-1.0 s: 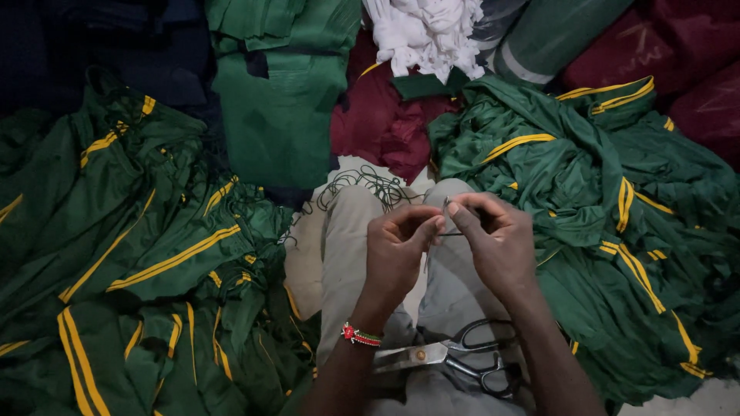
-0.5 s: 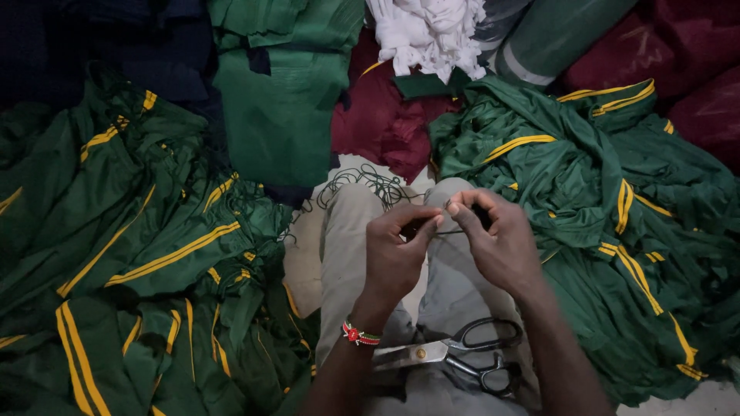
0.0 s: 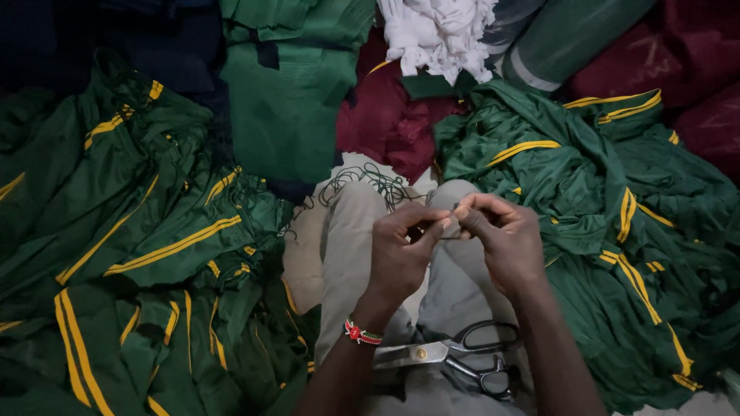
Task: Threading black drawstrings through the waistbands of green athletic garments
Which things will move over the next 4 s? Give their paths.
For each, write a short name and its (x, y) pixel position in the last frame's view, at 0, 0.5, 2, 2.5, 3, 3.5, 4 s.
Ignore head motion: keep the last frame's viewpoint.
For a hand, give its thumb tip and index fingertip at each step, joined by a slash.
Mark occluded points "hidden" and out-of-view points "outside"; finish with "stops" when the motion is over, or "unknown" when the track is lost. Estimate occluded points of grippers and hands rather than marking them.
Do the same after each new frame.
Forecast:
green garment with yellow stripes: (616, 213) (616, 213) (619, 201) (570, 134) (423, 108) (398, 68) (420, 106)
long metal threading needle: (456, 211) (457, 211) (667, 199) (636, 85) (434, 7) (594, 80) (611, 51)
black drawstring: (452, 237) (456, 225) (467, 262) (479, 246) hidden hidden hidden
left hand: (447, 217)/(447, 211) (456, 217)/(452, 205) (465, 225)/(438, 241) (442, 216)/(435, 216) (418, 156)/(415, 136) (321, 122)/(309, 100) (358, 47)/(345, 22)
right hand: (459, 207)/(458, 206) (460, 207)/(454, 215) (620, 214)/(651, 219) (596, 113)/(609, 117) (446, 109)/(471, 97) (524, 132)/(569, 138) (522, 95)/(564, 112)

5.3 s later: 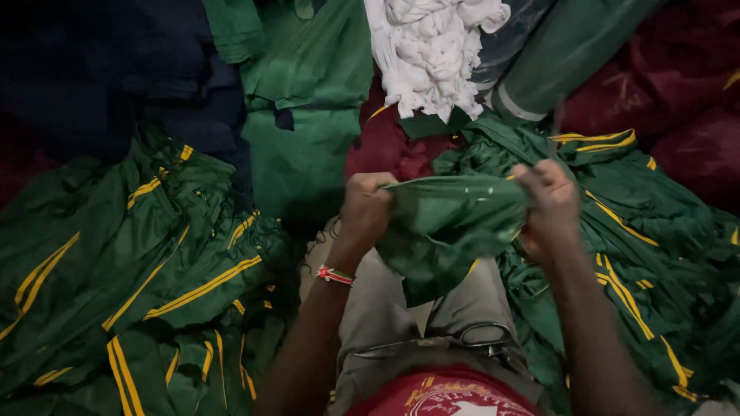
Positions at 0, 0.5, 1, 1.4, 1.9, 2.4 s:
green garment with yellow stripes: (449, 225) (468, 252) (442, 259) (439, 273) (432, 279) (433, 278)
long metal threading needle: (556, 127) (556, 117) (479, 203) (477, 224) (472, 228) (469, 236)
left hand: (389, 196)/(402, 200) (473, 230)/(491, 191) (441, 230)/(450, 197) (448, 251)/(474, 215) (443, 263)/(472, 218) (447, 265)/(479, 222)
right hand: (514, 170)/(532, 184) (507, 156)/(530, 168) (518, 198)/(532, 227) (499, 222)/(552, 241) (495, 223)/(543, 237) (478, 229)/(527, 236)

